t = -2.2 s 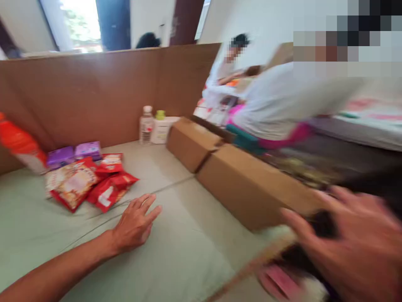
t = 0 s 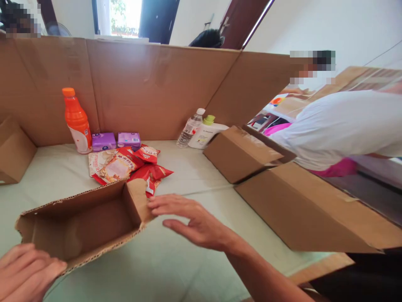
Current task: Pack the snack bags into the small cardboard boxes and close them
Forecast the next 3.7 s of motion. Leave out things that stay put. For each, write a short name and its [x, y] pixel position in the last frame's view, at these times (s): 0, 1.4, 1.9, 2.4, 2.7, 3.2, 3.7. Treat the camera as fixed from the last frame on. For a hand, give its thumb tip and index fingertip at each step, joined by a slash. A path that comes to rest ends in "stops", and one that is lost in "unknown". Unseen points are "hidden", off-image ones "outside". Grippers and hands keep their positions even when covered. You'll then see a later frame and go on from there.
small cardboard box: hidden hidden hidden hidden [102, 246] [110, 243] [108, 235]
red snack bag: [151, 176] [167, 193] [161, 196] [179, 175] [116, 195] [93, 238] [99, 244]
right hand: [163, 217]/[151, 212] [187, 183]/[182, 177] [166, 188]/[155, 173] [179, 168]/[187, 172] [138, 200]/[152, 203] [114, 236]/[115, 240] [156, 218]/[154, 218]

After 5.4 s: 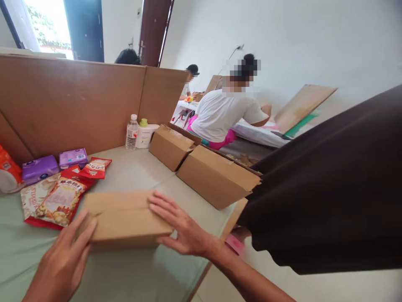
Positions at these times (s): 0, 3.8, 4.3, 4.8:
small cardboard box: [124, 218] hidden [137, 178] [137, 178]
red snack bag: [60, 202] [36, 217] outside outside
right hand: [156, 241]/[148, 205] [32, 257]/[1, 276] outside [64, 292]/[53, 270]

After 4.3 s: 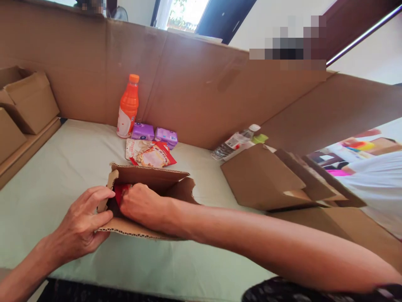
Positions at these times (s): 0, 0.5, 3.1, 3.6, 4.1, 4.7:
small cardboard box: [151, 204] [156, 202] hidden hidden [319, 230] [319, 230]
small cardboard box: [9, 136] [9, 136] [9, 136] outside [93, 180] [155, 209]
red snack bag: [122, 195] [145, 203] hidden hidden hidden hidden
left hand: [104, 215]/[111, 219] [102, 219]/[119, 210] [91, 170]/[92, 157] outside [53, 201]/[67, 202] [119, 223]/[139, 231]
right hand: [130, 205]/[132, 210] [215, 198]/[196, 183] unknown

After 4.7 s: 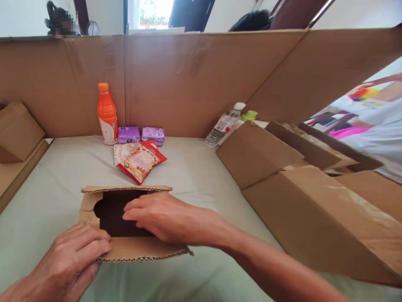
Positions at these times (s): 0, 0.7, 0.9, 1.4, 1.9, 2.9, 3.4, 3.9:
small cardboard box: [132, 222] [136, 215] [138, 214] [140, 217] [137, 219] [134, 211] [131, 201] [133, 200]
red snack bag: [142, 161] [142, 161] [139, 159] [181, 141] [139, 191] [118, 204] [127, 201] [127, 201]
left hand: [92, 246]/[111, 252] [96, 233]/[109, 227] [89, 239]/[107, 227] [92, 235]/[107, 227] [97, 234]/[108, 224] [89, 224]/[99, 221] [88, 220]/[99, 218] [87, 221]/[99, 213]
right hand: [142, 223]/[134, 224] [165, 170]/[165, 174] [147, 163]/[145, 169] [183, 149]/[187, 152] [168, 194]/[168, 208] [134, 194]/[132, 193] [149, 176]/[134, 173] [181, 199]/[167, 191]

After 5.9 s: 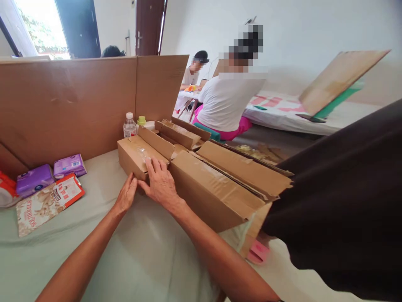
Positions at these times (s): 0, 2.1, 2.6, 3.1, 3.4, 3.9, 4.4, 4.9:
white and orange snack bag: [49, 204] [71, 214] [113, 231] [110, 231] outside [133, 290] [128, 288] outside
right hand: [141, 179]/[144, 160] [100, 205]/[99, 200] [110, 223]/[103, 206] [128, 214]/[133, 209] [157, 297]/[147, 280] [157, 288]/outside outside outside/[148, 256]

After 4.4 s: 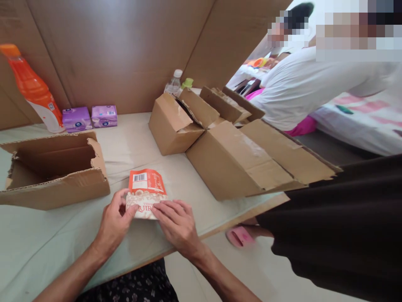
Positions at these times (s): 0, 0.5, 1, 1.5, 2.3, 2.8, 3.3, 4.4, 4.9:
small cardboard box: [55, 170] [55, 170] [55, 170] [72, 187] [75, 184] [76, 184] [70, 181] [119, 175] [206, 166]
white and orange snack bag: [147, 195] [154, 201] [155, 187] [25, 156] [87, 185] [70, 182] [62, 179] hidden hidden
left hand: [136, 205]/[130, 192] [131, 196]/[138, 196] [106, 221]/[104, 202] [33, 210]/[25, 210] [24, 216]/[29, 213] [26, 216]/[34, 211] [29, 201]/[30, 189] [92, 185]/[106, 174] [175, 146]/[187, 136]
right hand: [161, 214]/[149, 210] [170, 208]/[171, 177] [167, 177]/[164, 174] [35, 146]/[37, 142] [74, 180]/[77, 183] [80, 166]/[83, 163] [84, 173]/[85, 177] [149, 197]/[140, 177] [212, 190]/[226, 170]

